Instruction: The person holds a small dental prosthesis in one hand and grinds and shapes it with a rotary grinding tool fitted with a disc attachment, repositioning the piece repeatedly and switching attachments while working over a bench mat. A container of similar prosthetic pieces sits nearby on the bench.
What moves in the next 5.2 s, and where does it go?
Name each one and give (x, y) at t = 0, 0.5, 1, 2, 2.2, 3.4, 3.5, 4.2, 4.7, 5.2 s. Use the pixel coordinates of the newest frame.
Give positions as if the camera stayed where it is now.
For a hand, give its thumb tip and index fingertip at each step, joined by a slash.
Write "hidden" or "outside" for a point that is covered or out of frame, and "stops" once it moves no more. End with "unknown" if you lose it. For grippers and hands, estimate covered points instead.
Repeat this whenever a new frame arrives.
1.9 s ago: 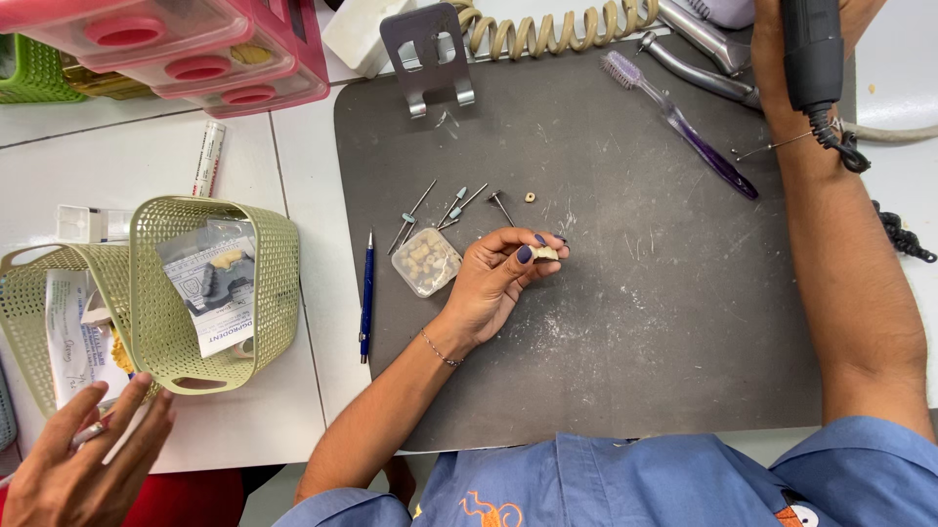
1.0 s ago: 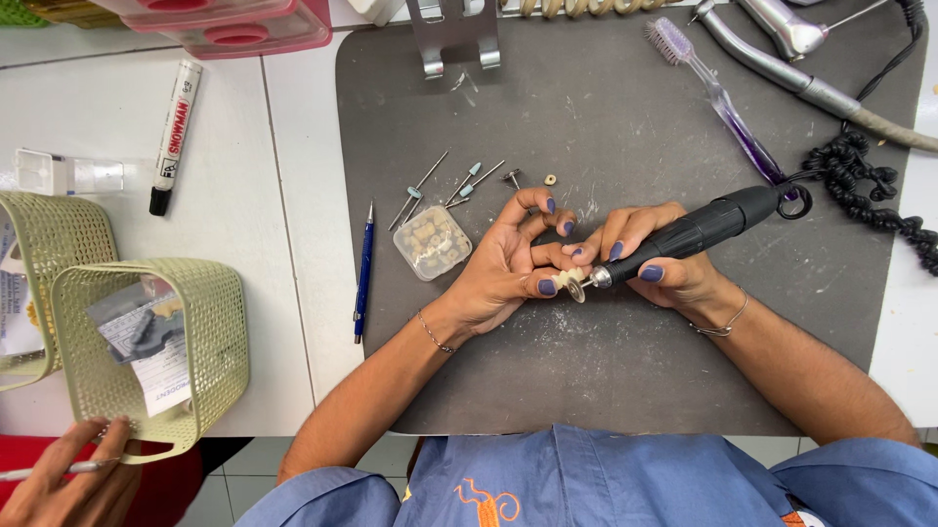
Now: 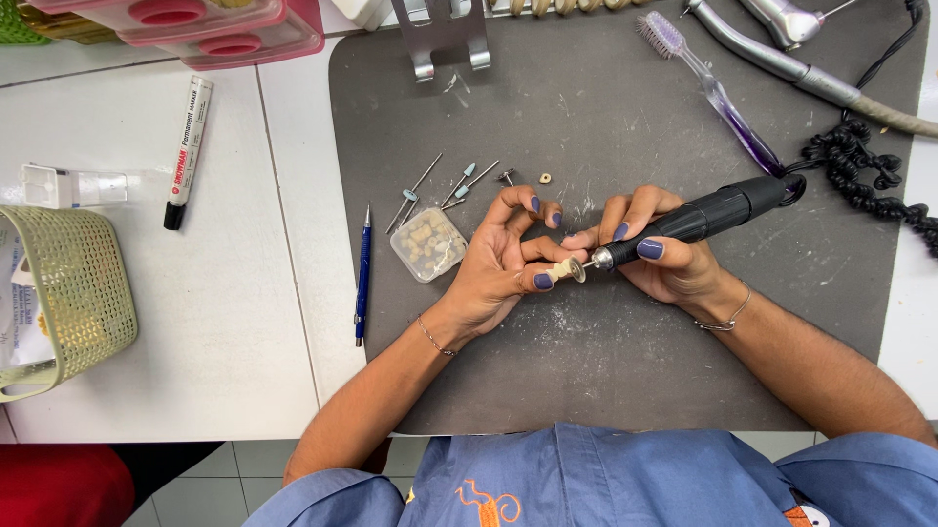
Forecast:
black rotary grinding handpiece: (695, 221) (695, 218) (698, 213) (693, 217) (693, 217) (685, 214) (685, 213) (683, 215) (674, 222) (675, 216)
left hand: (554, 278)/(537, 208) (556, 281)/(536, 216) (556, 277)/(534, 217) (554, 280)/(531, 222) (554, 277)/(527, 221) (549, 274)/(511, 231) stops
right hand: (642, 244)/(628, 237) (641, 241)/(627, 238) (648, 236)/(630, 235) (639, 241)/(622, 240) (644, 240)/(625, 240) (633, 238)/(615, 237) (632, 238)/(614, 237) (631, 244)/(614, 243) (620, 254)/(599, 247) (616, 246)/(598, 242)

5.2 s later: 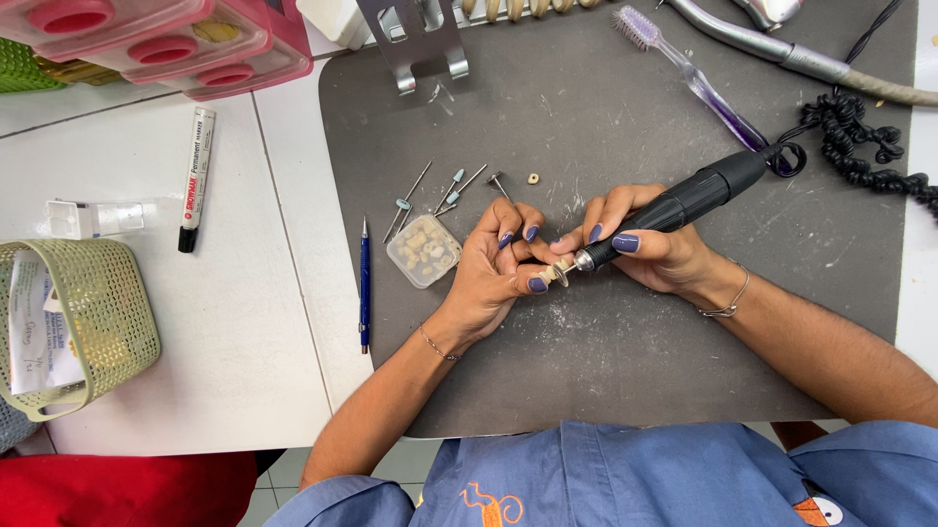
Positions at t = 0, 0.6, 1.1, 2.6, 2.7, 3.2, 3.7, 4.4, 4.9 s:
right hand: (621, 241)/(602, 238) (617, 245)/(598, 240) (619, 239)/(601, 235) (626, 230)/(611, 229) (628, 228)/(613, 228) (626, 230)/(612, 232) (631, 239)/(617, 239) stops

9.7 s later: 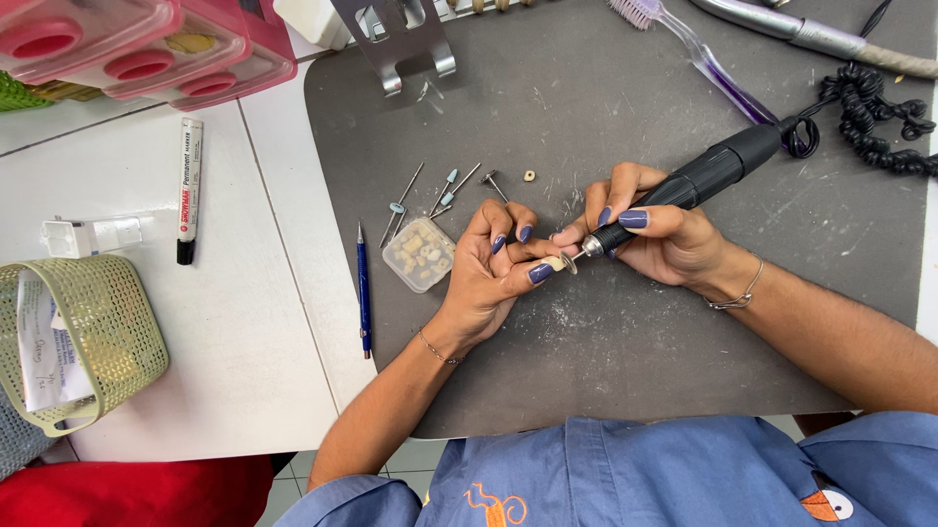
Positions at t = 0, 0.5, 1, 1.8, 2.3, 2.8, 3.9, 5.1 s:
left hand: (541, 267)/(502, 240) (542, 268)/(501, 243) (538, 268)/(498, 244) (539, 266)/(496, 244) (539, 265)/(495, 245) (526, 262)/(511, 224) (536, 274)/(517, 225) (539, 271)/(520, 235)
right hand: (629, 217)/(621, 219) (630, 216)/(621, 216) (629, 215)/(620, 216) (626, 223)/(613, 221) (621, 227)/(609, 223) (641, 205)/(623, 201) (625, 230)/(606, 227) (619, 235)/(600, 229)

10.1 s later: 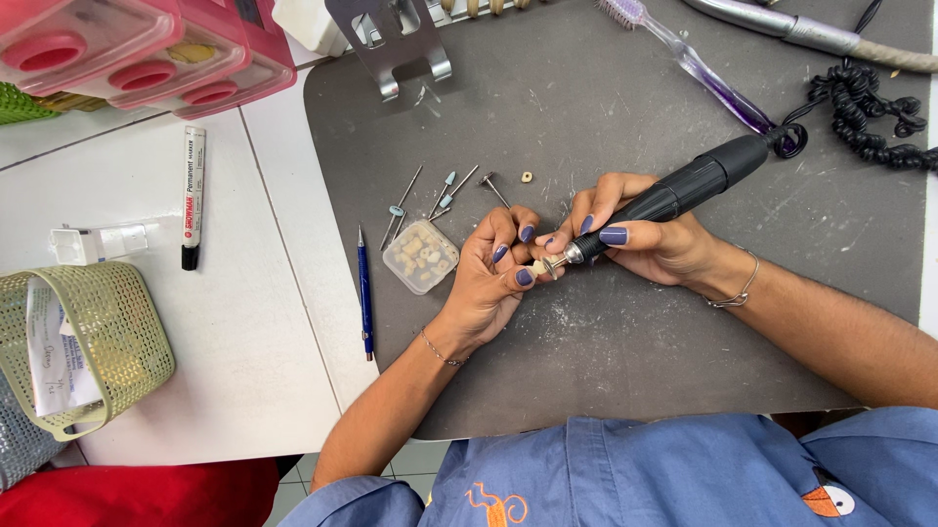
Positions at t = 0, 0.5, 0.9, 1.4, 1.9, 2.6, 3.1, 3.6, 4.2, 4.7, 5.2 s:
small ivory dental bridge: (539, 268) (540, 267) (540, 256) (543, 246) (536, 244) (530, 228) (529, 240) (521, 257) (526, 242) (557, 256) (560, 255)
black rotary grinding handpiece: (673, 193) (669, 196) (677, 185) (680, 176) (681, 176) (677, 171) (676, 167) (676, 167) (684, 169) (865, 34) outside
left hand: (528, 268)/(506, 248) (530, 270)/(505, 246) (530, 267)/(505, 229) (538, 271)/(516, 230) (536, 259)/(518, 215) (514, 230)/(528, 206) (512, 245)/(517, 229) (502, 257)/(511, 241) (506, 249)/(513, 233) (535, 256)/(547, 245) (538, 252)/(545, 239)
right hand: (616, 234)/(598, 227) (611, 235)/(594, 229) (627, 215)/(609, 207) (633, 198)/(616, 196) (636, 198)/(619, 196) (635, 191)/(619, 190) (635, 186)/(619, 189) (635, 185)/(618, 185) (633, 190)/(617, 184) outside outside

